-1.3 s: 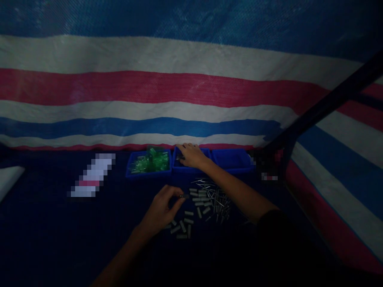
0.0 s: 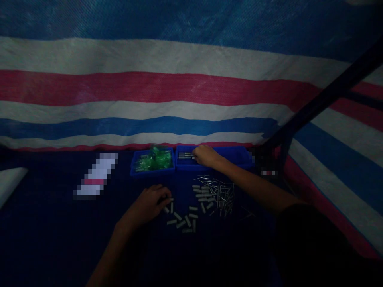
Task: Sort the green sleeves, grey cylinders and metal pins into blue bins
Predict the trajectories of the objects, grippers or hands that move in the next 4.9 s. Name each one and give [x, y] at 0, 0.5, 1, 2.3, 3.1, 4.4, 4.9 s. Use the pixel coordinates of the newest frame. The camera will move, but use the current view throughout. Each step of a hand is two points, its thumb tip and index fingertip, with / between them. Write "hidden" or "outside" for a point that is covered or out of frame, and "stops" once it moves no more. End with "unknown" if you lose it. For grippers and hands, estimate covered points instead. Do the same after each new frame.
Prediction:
grey cylinder: [171, 199] [179, 192] [189, 199] hidden hidden hidden hidden
grey cylinder: hidden hidden hidden [167, 210] [167, 206] [169, 204] [168, 201]
left hand: [170, 200]/[172, 202] [176, 192]/[177, 190] [188, 199]/[187, 199] [166, 205]/[170, 196] [165, 208]/[167, 209] [166, 204]/[167, 207] [167, 201]/[166, 204]
right hand: [198, 157]/[196, 158] [193, 166]/[189, 164] [191, 203]/[188, 201] [204, 155]/[202, 154] [202, 151]/[201, 151] [192, 155]/[190, 154] [191, 154]/[188, 152]

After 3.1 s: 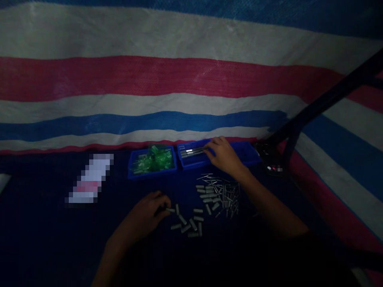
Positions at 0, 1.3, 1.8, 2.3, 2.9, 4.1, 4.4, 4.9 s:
grey cylinder: [171, 210] [173, 208] [171, 205] [196, 206] [194, 203] [184, 156] [182, 157] hidden
left hand: [168, 211]/[170, 212] [169, 208]/[170, 210] [170, 204]/[169, 208] [192, 201]/[194, 210] [191, 202]/[192, 205] [191, 204]/[192, 208] [190, 203]/[192, 208] [180, 216]/[186, 212]
right hand: [205, 149]/[204, 148] [194, 152]/[191, 152] [193, 152]/[190, 149] [200, 209]/[194, 208] [196, 211]/[193, 202] [191, 158]/[186, 160] stops

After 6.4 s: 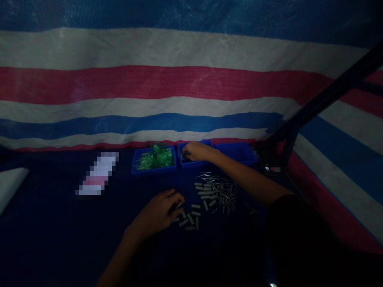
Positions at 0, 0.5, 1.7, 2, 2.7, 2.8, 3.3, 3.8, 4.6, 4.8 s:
grey cylinder: [179, 205] [179, 204] [176, 192] [182, 194] [191, 193] [195, 188] [194, 151] hidden hidden hidden
left hand: [181, 209]/[184, 206] [180, 209]/[184, 206] [174, 195]/[178, 192] [178, 189]/[177, 185] [189, 192]/[188, 193] [190, 196]/[190, 197] [181, 206]/[187, 206] [180, 209]/[185, 208] [181, 200]/[183, 202] [183, 199]/[186, 201]
right hand: [186, 156]/[184, 159] [186, 156]/[183, 158] [188, 153]/[186, 157] [185, 202]/[181, 196] [195, 199]/[191, 197] [199, 189]/[194, 187] [198, 157]/[194, 156] [193, 159]/[191, 157] [190, 151]/[190, 152] [196, 157]/[196, 162]

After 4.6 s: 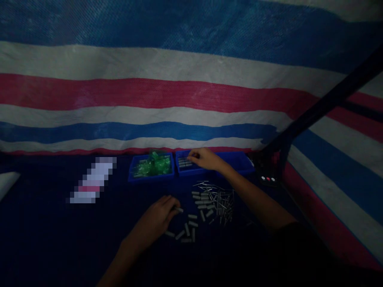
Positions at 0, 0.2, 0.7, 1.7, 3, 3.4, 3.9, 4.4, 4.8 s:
grey cylinder: [180, 210] [182, 208] [184, 197] [196, 162] hidden hidden hidden hidden hidden
grey cylinder: hidden hidden hidden hidden [192, 205] [187, 193] hidden hidden hidden
left hand: [177, 209]/[180, 211] [180, 208]/[183, 210] [181, 199]/[179, 188] [190, 219]/[193, 214] [188, 206]/[190, 206] [183, 195]/[185, 195] [184, 199]/[186, 198] stops
right hand: [189, 158]/[188, 159] [194, 164]/[195, 169] [191, 179]/[187, 174] [199, 163]/[197, 163] [198, 161]/[197, 162] [193, 198]/[190, 193] [201, 162]/[197, 162] stops

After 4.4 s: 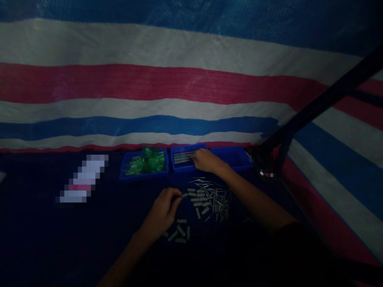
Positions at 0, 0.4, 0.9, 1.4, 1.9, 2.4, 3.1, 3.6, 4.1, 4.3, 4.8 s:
left hand: [179, 198]/[181, 197] [179, 199]/[181, 197] [180, 199]/[182, 198] [180, 199]/[182, 198] [180, 199]/[182, 198] [180, 199]/[182, 198] [180, 200]/[182, 199] [181, 196]/[184, 200] [183, 197]/[184, 197] [182, 196]/[184, 194] [186, 203]/[189, 198]
right hand: [196, 160]/[192, 161] [195, 159]/[191, 160] [194, 159]/[193, 161] [196, 159]/[191, 159] [196, 158]/[191, 159] [197, 159]/[196, 163] [193, 157]/[192, 157] [188, 204]/[185, 200] [187, 202]/[185, 199] [189, 192]/[189, 191] [198, 156]/[198, 155]

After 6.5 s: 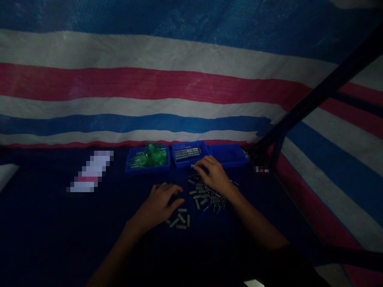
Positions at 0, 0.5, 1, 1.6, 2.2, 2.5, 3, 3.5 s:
grey cylinder: [194, 167] [181, 154] hidden hidden hidden hidden hidden hidden
grey cylinder: hidden hidden [183, 202] [184, 200] [183, 200] [182, 200] [183, 199] [180, 187]
left hand: [182, 200]/[184, 194] [176, 205]/[182, 199] [181, 203]/[183, 202] [181, 202]/[182, 200] [180, 201]/[181, 200] [180, 201]/[181, 199] [180, 200]/[181, 199] [176, 188]/[178, 189]
right hand: [194, 168]/[194, 169] [184, 156]/[180, 157] [176, 161]/[182, 168] [185, 161]/[178, 166] [182, 160]/[179, 164] [182, 160]/[180, 161] [181, 162]/[181, 163] [179, 155]/[180, 159]

